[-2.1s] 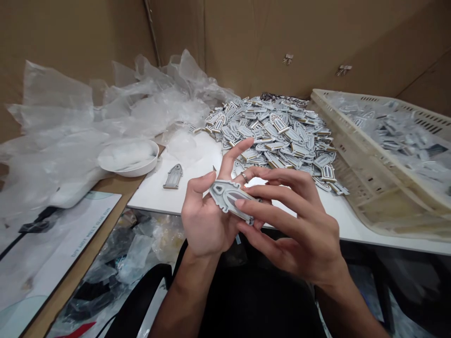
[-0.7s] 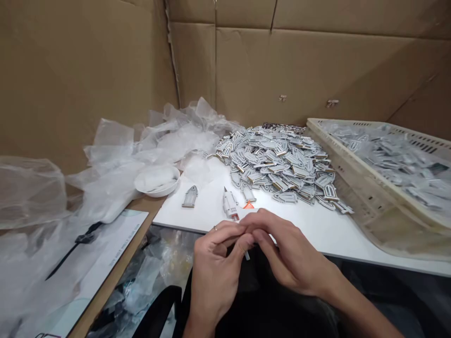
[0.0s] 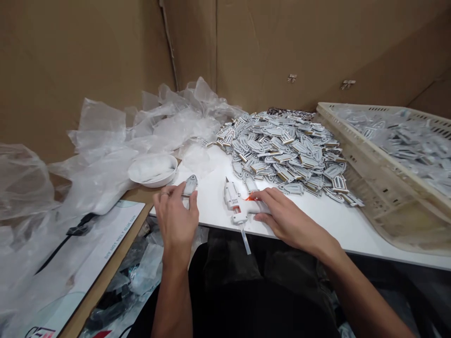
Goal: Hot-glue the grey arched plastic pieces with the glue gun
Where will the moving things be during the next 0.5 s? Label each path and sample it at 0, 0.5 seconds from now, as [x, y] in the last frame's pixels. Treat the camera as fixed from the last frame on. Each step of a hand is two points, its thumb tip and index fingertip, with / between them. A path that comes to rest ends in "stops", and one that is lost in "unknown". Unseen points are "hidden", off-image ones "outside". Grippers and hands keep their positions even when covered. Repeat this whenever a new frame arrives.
white hot glue gun: [238, 202] [368, 176]
right hand: [258, 213]/[251, 202] [343, 203]/[335, 190]

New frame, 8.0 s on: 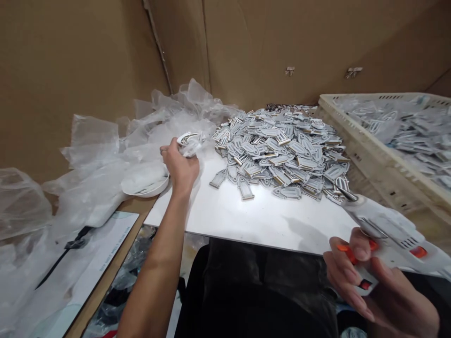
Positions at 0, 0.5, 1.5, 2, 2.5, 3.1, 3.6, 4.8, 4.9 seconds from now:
white hot glue gun: [388, 239] [393, 246] [405, 255] [395, 254] [360, 239] [340, 216] [339, 217] [361, 221] [357, 220]
clear bag of grey pieces: [189, 143] [195, 169] [193, 172] [193, 172] [193, 172] [192, 172] [191, 161] [196, 160] [196, 160]
grey arched plastic piece: [218, 178] [218, 178] [226, 168] hidden hidden hidden hidden hidden hidden
left hand: [190, 159]/[187, 144] [187, 176]/[186, 161] [288, 179]/[243, 149] [290, 169]/[252, 143] [268, 174]/[255, 147] [198, 184]/[193, 176] [205, 169]/[200, 170] [237, 207]/[235, 205] [242, 205]/[239, 206]
right hand: [368, 254]/[359, 259] [381, 266]/[365, 269] [389, 275]/[367, 278] [374, 271]/[360, 276] [331, 240]/[319, 244] [311, 219]/[305, 229] [310, 222]/[304, 227] [338, 228]/[326, 239] [333, 226]/[322, 236]

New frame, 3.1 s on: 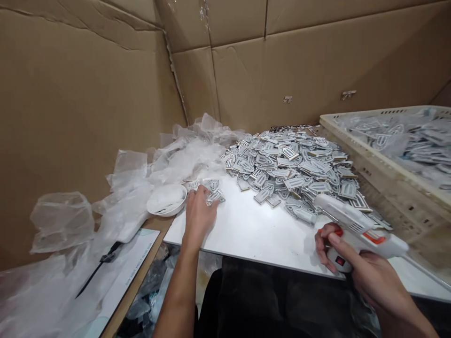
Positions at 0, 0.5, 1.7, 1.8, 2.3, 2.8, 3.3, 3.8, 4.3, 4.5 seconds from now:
white hot glue gun: [354, 232] [356, 234] [372, 236] [368, 234] [327, 219] [325, 209] [295, 208] [297, 213] [311, 209] [326, 218]
grey arched plastic piece: hidden hidden [243, 215] [243, 216] [263, 227] [268, 234] [271, 227] [273, 225] [281, 218] [269, 216]
clear bag of grey pieces: [208, 191] [206, 181] [211, 180] stops
left hand: [213, 202]/[208, 195] [219, 188]/[214, 188] [250, 224]/[248, 222] [254, 222]/[252, 222] [296, 229]/[282, 239] [268, 207]/[271, 219] [257, 198]/[277, 211] [260, 203]/[279, 207] [294, 221]/[285, 208] [279, 212]/[272, 211]
right hand: [325, 235]/[321, 247] [324, 238]/[320, 245] [349, 243]/[341, 255] [344, 241]/[335, 252] [295, 227]/[290, 224] [293, 212]/[294, 223] [277, 217]/[279, 219] [274, 226]/[277, 220] [281, 216]/[282, 211] [297, 225]/[294, 219]

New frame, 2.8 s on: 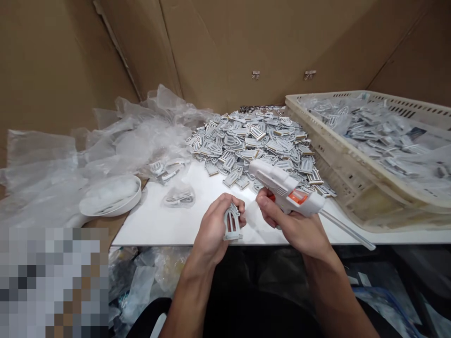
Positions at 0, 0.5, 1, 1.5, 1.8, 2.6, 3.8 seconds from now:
white hot glue gun: [285, 190] [258, 192] [260, 197] [273, 191] [286, 198] [287, 233] [295, 236]
grey arched plastic piece: [233, 223] [236, 214] [237, 212] [244, 204] [232, 204] [229, 208] [231, 211]
left hand: [233, 194]/[236, 206] [222, 186]/[243, 197] [225, 190]/[243, 193] [256, 207]/[249, 193] [242, 198]/[236, 198] [221, 202]/[230, 180] [227, 207]/[230, 184]
right hand: [256, 196]/[258, 207] [241, 204]/[243, 205] [238, 214]/[241, 207] [244, 202]/[245, 197] [260, 210]/[257, 204] [265, 251]/[257, 242] [269, 247]/[265, 247]

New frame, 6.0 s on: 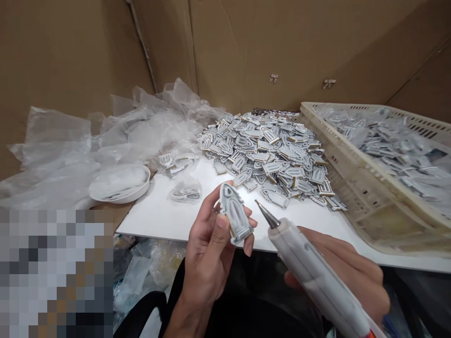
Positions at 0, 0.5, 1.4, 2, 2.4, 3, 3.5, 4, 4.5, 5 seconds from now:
white hot glue gun: [317, 280] [348, 224] [329, 196] [333, 233] [338, 277] [335, 278] [317, 203] [313, 213] [450, 210] hidden
grey arched plastic piece: [235, 213] [244, 211] [250, 213] [175, 206] [227, 249] [229, 253] [246, 258] [250, 256] [233, 236] [227, 220]
left hand: [229, 212]/[231, 186] [235, 205]/[238, 203] [247, 219]/[256, 201] [163, 198]/[188, 189] [212, 228]/[242, 213] [215, 230]/[246, 214] [237, 228]/[269, 233] [241, 221]/[265, 232] [222, 211]/[252, 204] [228, 209]/[238, 193]
right hand: [288, 260]/[283, 257] [295, 220]/[281, 220] [283, 196]/[276, 211] unknown

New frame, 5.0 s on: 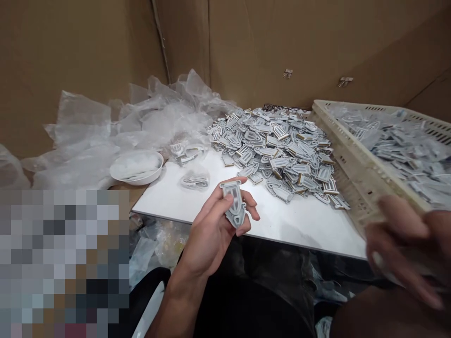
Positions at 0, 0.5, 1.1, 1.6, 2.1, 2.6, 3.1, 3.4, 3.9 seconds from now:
white hot glue gun: hidden hidden [299, 224] [324, 228] [353, 232] [303, 239] [304, 236] [307, 236] [308, 239]
grey arched plastic piece: [234, 203] [237, 199] [242, 196] [235, 200] [225, 200] [232, 204] [238, 204] stops
left hand: [236, 193]/[246, 180] [242, 194]/[248, 176] [251, 198]/[250, 179] [238, 191]/[244, 179] [231, 190]/[234, 177] [239, 193]/[245, 181] [245, 193]/[251, 181] stops

